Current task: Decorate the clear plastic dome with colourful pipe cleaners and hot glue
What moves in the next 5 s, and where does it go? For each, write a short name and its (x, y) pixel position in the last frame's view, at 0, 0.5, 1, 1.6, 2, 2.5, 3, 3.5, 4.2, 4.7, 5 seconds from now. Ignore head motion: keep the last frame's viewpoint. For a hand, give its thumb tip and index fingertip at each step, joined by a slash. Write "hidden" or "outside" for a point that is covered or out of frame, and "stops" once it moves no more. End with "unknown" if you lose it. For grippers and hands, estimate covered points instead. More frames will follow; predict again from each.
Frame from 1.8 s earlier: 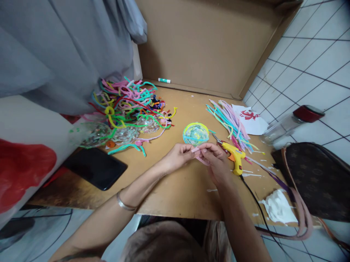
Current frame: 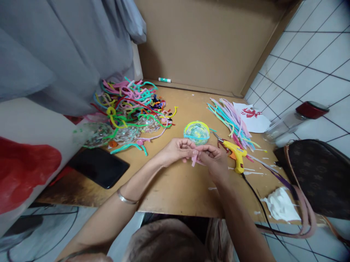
looped pink pipe cleaner: (195, 156) (195, 155) (195, 154) (195, 154) (196, 155) (196, 157) (194, 151) (191, 145) (196, 147) (196, 148) (194, 143)
left hand: (202, 154)/(195, 152) (200, 153)/(198, 151) (200, 155)/(195, 151) (201, 153)/(195, 152) (202, 153)/(195, 154) (202, 154)/(198, 154) (198, 146)/(194, 150) (192, 137)/(189, 140) (197, 143)/(191, 147) (198, 144)/(193, 150) (194, 138)/(190, 143)
right hand: (195, 151)/(197, 151) (196, 150)/(204, 146) (197, 150)/(205, 145) (197, 150)/(206, 144) (196, 151)/(209, 147) (198, 151)/(210, 146) (203, 146)/(208, 146) (193, 153)/(190, 155) (200, 147)/(204, 151) (200, 149)/(206, 147) (204, 147)/(204, 144)

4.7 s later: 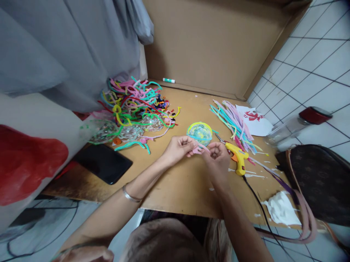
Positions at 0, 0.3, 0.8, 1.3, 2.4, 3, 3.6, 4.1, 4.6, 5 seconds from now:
looped pink pipe cleaner: (199, 148) (198, 144) (200, 142) (201, 143) (202, 145) (199, 149) (202, 145) (202, 144) stops
left hand: (202, 144)/(195, 150) (198, 138)/(193, 143) (200, 140)/(196, 141) (202, 144)/(197, 142) (198, 144)/(203, 139) (198, 150)/(194, 145) (200, 144)/(196, 143) (204, 144)/(197, 147) (200, 141)/(194, 143) (201, 143)/(196, 144)
right hand: (202, 150)/(209, 148) (206, 147)/(206, 145) (202, 147)/(201, 149) (202, 147)/(200, 150) (202, 151)/(202, 154) (200, 155)/(200, 158) (201, 150)/(201, 151) (199, 150)/(198, 152) (198, 151)/(197, 149) (199, 150)/(199, 149)

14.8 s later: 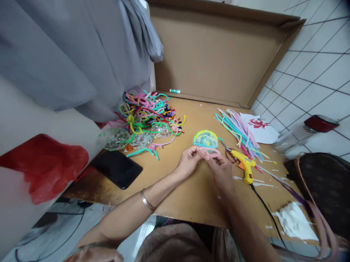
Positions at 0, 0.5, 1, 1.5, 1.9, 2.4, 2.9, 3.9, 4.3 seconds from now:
left hand: (208, 150)/(203, 158) (209, 152)/(203, 158) (213, 155)/(209, 156) (209, 151)/(207, 155) (203, 147)/(203, 154) (210, 152)/(206, 156) (212, 155)/(207, 157) (209, 151)/(205, 158) (209, 153)/(206, 157)

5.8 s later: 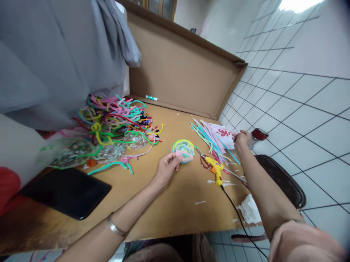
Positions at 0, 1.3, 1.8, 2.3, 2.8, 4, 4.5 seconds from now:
looped pink pipe cleaner: (183, 156) (176, 150) (178, 150) (180, 150) (182, 153) stops
long straight pink pipe cleaner: hidden (218, 205) (188, 209) (190, 211) (190, 209) (193, 210) (193, 211)
left hand: (183, 156)/(178, 164) (178, 151)/(176, 154) (177, 150)/(174, 151) (179, 151)/(175, 153) (182, 156)/(180, 155) stops
right hand: (236, 131)/(236, 130) (198, 164)/(195, 165) (184, 159)/(181, 162) (184, 160)/(183, 161) (184, 160)/(183, 160) (184, 163)/(180, 163) (184, 163)/(180, 161)

